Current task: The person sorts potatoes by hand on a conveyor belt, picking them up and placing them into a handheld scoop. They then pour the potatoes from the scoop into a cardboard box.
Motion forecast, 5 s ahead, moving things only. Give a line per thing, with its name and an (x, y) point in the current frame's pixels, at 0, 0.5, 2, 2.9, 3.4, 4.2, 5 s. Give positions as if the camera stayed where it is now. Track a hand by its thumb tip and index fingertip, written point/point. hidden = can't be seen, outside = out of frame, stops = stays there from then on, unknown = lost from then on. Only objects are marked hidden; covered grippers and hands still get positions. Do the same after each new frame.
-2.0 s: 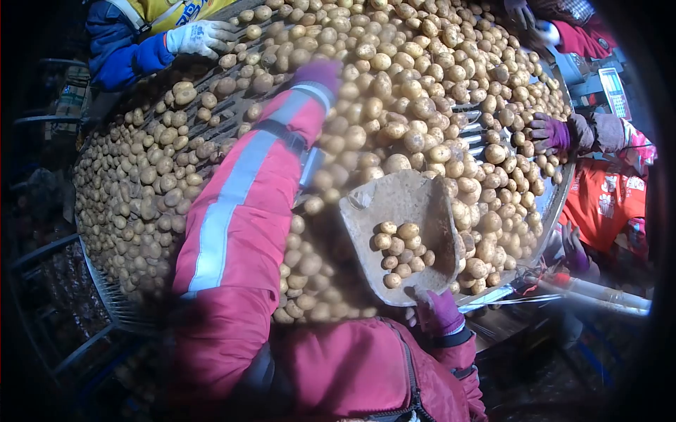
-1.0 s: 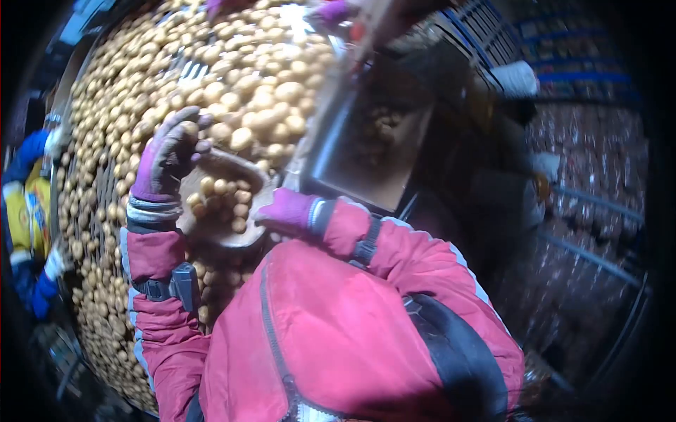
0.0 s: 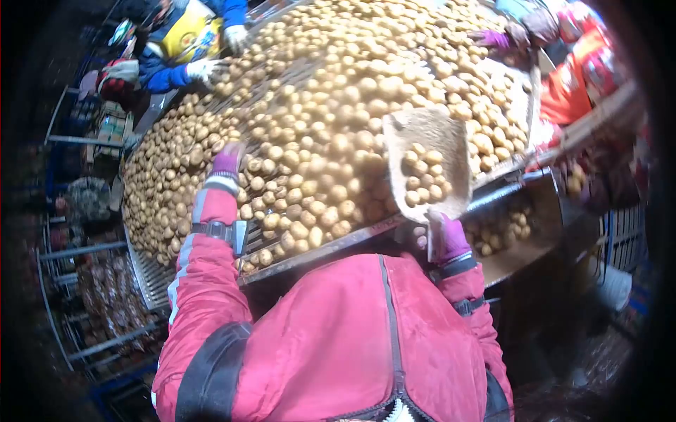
dirty plastic scoop: (428, 164) (385, 135) (324, 179) (332, 180) (321, 178) stops
left hand: (244, 153)/(240, 152) (282, 161)/(280, 158) (252, 136)/(252, 133) (219, 156)/(216, 151) (243, 156)/(244, 152) (225, 130)/(227, 131) (239, 117)/(232, 117)
right hand: (429, 214)/(425, 214) (396, 186)/(387, 188) (339, 220)/(340, 221) (343, 230)/(344, 225) (339, 226)/(330, 219) (334, 221)/(329, 216) (328, 222)/(328, 221)

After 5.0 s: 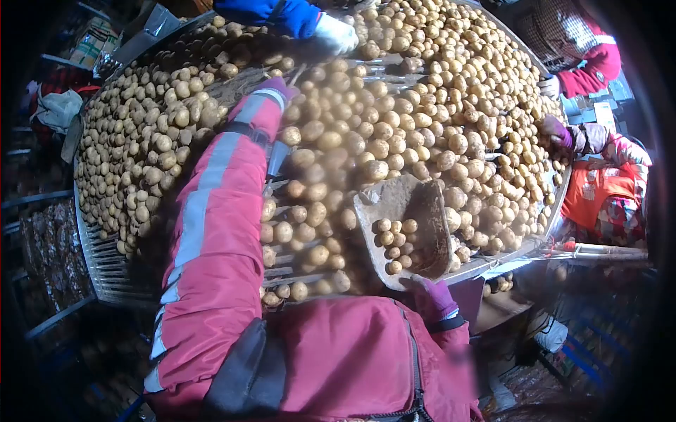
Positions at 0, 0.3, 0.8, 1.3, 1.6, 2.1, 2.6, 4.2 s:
dirty plastic scoop: (404, 229) (403, 230) (404, 235) (404, 238) (408, 234) (419, 234) (361, 236) (437, 287)
dry plant stem: (295, 76) (296, 85) (249, 165) (184, 331) hidden hidden hidden hidden
left hand: (301, 93)/(284, 86) (284, 106)/(271, 98) (264, 187)/(266, 178) (195, 330)/(198, 323) (231, 307)/(218, 300) (166, 267)/(158, 262) (263, 264)/(249, 245) (299, 171)/(309, 156)
right hand: (413, 284)/(408, 278) (411, 286)/(404, 281) (415, 293)/(410, 286) (423, 280)/(419, 284) (427, 281)/(429, 281) (427, 295)/(425, 287) (375, 294)/(374, 291) (438, 325)/(431, 324)

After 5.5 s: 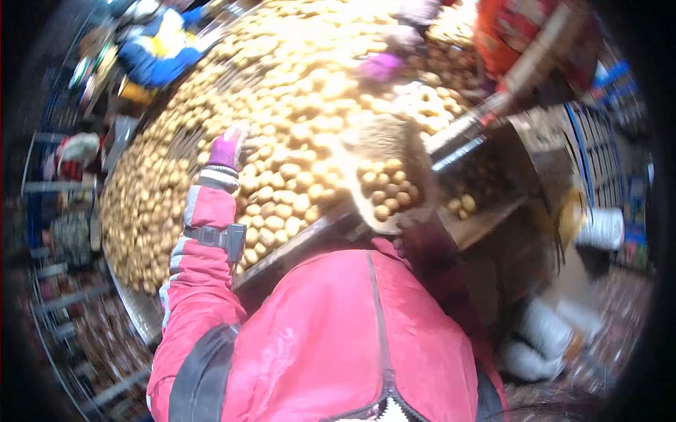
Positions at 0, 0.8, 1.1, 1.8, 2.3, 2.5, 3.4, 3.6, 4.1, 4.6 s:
dirty plastic scoop: (389, 172) (407, 167) (414, 174) (413, 191) (395, 193) (397, 192) (394, 186) (392, 184) (394, 198) (368, 171)
yellow potato: hidden hidden hidden hidden hidden hidden hidden (317, 92) (447, 153) hidden
left hand: (248, 132)/(250, 126) (312, 127)/(311, 119) (323, 154)/(323, 150) (338, 142)/(330, 129) (369, 108)/(371, 99) (337, 92)/(332, 84) (316, 80)/(319, 75) (326, 83)/(329, 79) (418, 118)/(416, 100) (264, 139)/(261, 135)
right hand: (401, 208)/(393, 210) (409, 219)/(406, 222) (414, 225)/(411, 228) (411, 206)/(404, 208) (404, 212)/(399, 210) (406, 223)/(403, 220) (411, 229)/(410, 221) (409, 230)/(410, 223) (403, 234)/(403, 225) (390, 209)/(389, 207)

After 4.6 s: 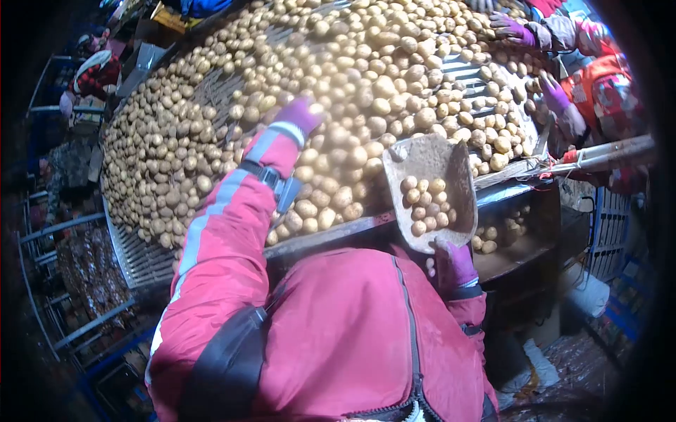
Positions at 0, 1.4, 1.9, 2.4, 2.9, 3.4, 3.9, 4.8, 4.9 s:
dirty plastic scoop: (430, 191) (403, 164) (449, 181) (425, 166) (404, 147) (343, 143) (293, 165) (313, 172) (319, 173)
left hand: (319, 113)/(315, 106) (274, 170)/(259, 156) (383, 80)/(349, 71) (213, 167)/(205, 160) (322, 112)/(315, 103) (223, 144)/(217, 134) (217, 136)/(221, 129) (269, 129)/(275, 123) (264, 129)/(270, 119)
right hand: (442, 239)/(439, 233) (423, 225)/(418, 221) (455, 241)/(440, 242) (435, 229)/(429, 224) (412, 227)/(408, 213) (354, 213)/(353, 205) (311, 217)/(315, 217) (323, 228)/(329, 207) (328, 231)/(333, 209)

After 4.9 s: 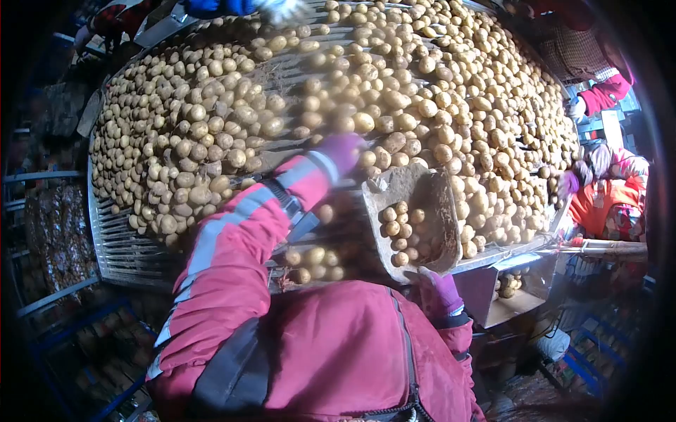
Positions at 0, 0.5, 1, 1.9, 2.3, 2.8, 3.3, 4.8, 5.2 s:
dirty plastic scoop: (412, 222) (410, 218) (398, 211) (392, 204) (392, 208) (384, 205) (383, 208) (412, 220) (407, 218)
left hand: (358, 153)/(364, 144) (328, 94)/(330, 89) (343, 130)/(345, 112) (279, 153)/(274, 135) (275, 94)/(276, 89) (335, 147)/(337, 131) (251, 153)/(240, 137) (329, 147)/(326, 137) (206, 192)/(184, 184)
right hand: (415, 281)/(418, 259) (419, 266)/(417, 253) (406, 268)/(398, 263) (406, 256)/(406, 241) (403, 263)/(401, 255) (393, 261)/(389, 249) (399, 261)/(390, 267) (435, 271)/(429, 267) (431, 265)/(426, 267)

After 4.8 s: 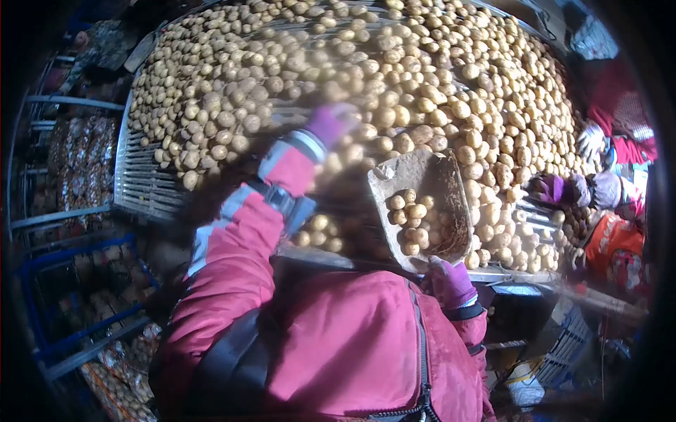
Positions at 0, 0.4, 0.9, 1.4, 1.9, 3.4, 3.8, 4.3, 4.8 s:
dirty plastic scoop: (420, 208) (415, 203) (406, 196) (412, 195) (369, 201) (401, 280) (420, 326) (407, 348) (420, 361)
yellow potato: hidden hidden hidden hidden hidden (399, 245) (477, 376) (444, 402) hidden
left hand: (357, 119)/(357, 111) (234, 138)/(215, 127) (270, 192)/(253, 173) (333, 205)/(328, 183) (262, 167)/(257, 161) (413, 262)/(420, 244) (469, 388)/(478, 377) (434, 408)/(439, 408) (458, 399)/(466, 394)
right hand: (431, 265)/(426, 260) (428, 256)/(422, 259) (421, 256)/(422, 264) (413, 268)/(408, 254) (381, 252)/(379, 260) (395, 318)/(382, 317) (405, 342)/(401, 336) (403, 354)/(403, 343) (411, 370)/(404, 365)

